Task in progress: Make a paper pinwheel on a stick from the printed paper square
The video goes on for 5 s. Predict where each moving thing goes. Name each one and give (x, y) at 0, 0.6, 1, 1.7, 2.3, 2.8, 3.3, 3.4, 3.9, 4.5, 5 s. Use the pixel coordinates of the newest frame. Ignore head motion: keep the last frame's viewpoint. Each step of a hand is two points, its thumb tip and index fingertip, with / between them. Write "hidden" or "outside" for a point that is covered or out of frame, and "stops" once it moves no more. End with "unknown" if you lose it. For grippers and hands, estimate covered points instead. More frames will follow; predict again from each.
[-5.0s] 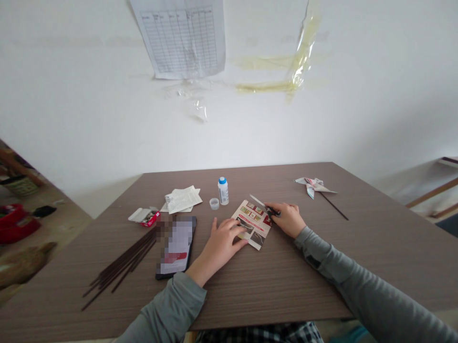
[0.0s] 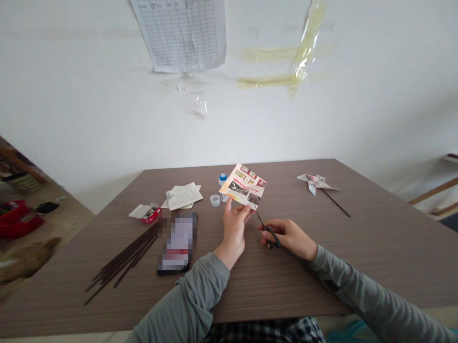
left hand: (254, 204)/(237, 192) (254, 203)/(236, 191) (254, 203)/(237, 191) (254, 204)/(236, 191) (254, 203)/(236, 191) (251, 203)/(240, 201) (249, 201)/(236, 195) (250, 201)/(236, 195) (252, 203)/(239, 196) (253, 203)/(239, 200) (253, 206)/(240, 201)

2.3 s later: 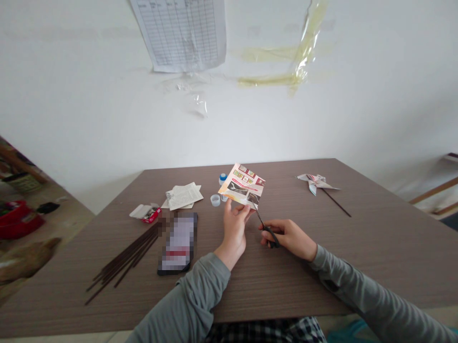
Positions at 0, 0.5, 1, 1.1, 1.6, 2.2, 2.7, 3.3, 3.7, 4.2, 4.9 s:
printed paper square: (243, 186) (245, 195) (245, 191) (245, 192) (244, 191) (243, 191) (245, 193) (243, 193) (245, 195) stops
left hand: (254, 203)/(237, 191) (251, 202)/(240, 200) (250, 201)/(236, 194) (250, 201)/(236, 195) (252, 203)/(239, 196) (253, 203)/(239, 199) (253, 205)/(240, 201) (253, 205)/(241, 201) (254, 207)/(244, 201) (248, 202)/(239, 201) (245, 201)/(234, 196)

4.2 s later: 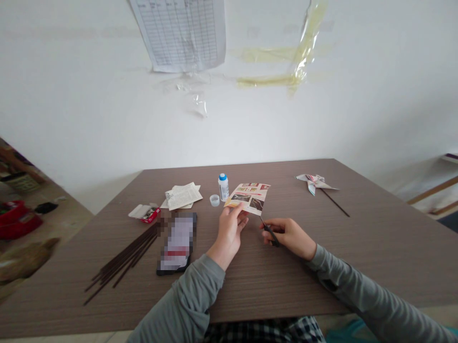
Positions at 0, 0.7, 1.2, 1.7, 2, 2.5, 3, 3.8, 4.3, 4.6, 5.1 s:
printed paper square: (248, 196) (245, 196) (246, 196) (246, 198) (248, 196) (252, 191) (251, 191) (250, 192) (247, 194) (245, 197) (253, 205)
black-handled scissors: (264, 225) (265, 226) (265, 226) (265, 225) (267, 226) (274, 219) (275, 220) (274, 221) (275, 227) (283, 221) (286, 199)
left hand: (247, 202)/(238, 201) (244, 202)/(233, 196) (245, 202)/(234, 197) (245, 203)/(235, 200) (245, 203)/(235, 201) (240, 196)/(230, 200) (239, 201)/(229, 201) (238, 199)/(228, 201) (233, 198)/(225, 200) (227, 202)/(226, 201) (237, 204)/(233, 203)
right hand: (255, 235)/(257, 233) (257, 235)/(257, 232) (259, 233)/(257, 232) (258, 232)/(256, 232) (258, 231)/(258, 229) (270, 227)/(265, 220) (270, 229)/(265, 222) (270, 231)/(266, 227) (272, 238)/(269, 234) (276, 228)/(274, 224) (282, 204)/(280, 197)

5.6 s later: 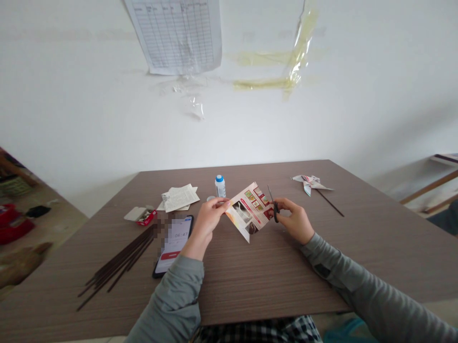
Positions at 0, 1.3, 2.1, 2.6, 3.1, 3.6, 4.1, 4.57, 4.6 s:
printed paper square: (251, 211) (250, 208) (249, 196) (250, 195) (253, 197) (249, 195) (240, 187) (232, 184) (232, 184)
black-handled scissors: (274, 204) (272, 209) (274, 202) (272, 203) (272, 204) (273, 203) (267, 213) (259, 222) (258, 223)
left hand: (235, 202)/(229, 203) (239, 209)/(240, 204) (256, 214)/(253, 213) (248, 212)/(249, 213) (255, 213)/(249, 212) (254, 213)/(246, 210) (247, 207)/(239, 206) (241, 202)/(232, 202) (242, 202)/(233, 201)
right hand: (271, 213)/(269, 204) (263, 217)/(261, 205) (262, 209)/(264, 198) (259, 212)/(262, 201) (259, 212)/(262, 200) (261, 211)/(262, 199) (259, 217)/(256, 210) (253, 225)/(248, 227) (252, 227)/(248, 228)

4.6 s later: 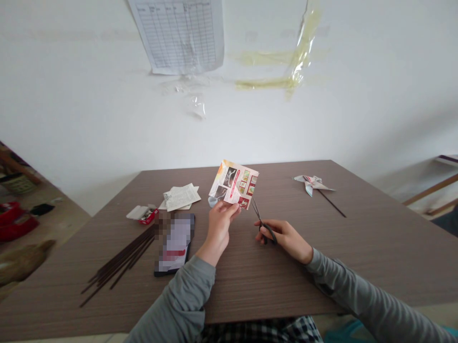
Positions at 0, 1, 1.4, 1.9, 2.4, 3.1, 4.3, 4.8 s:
right hand: (255, 227)/(250, 228) (251, 235)/(248, 232) stops

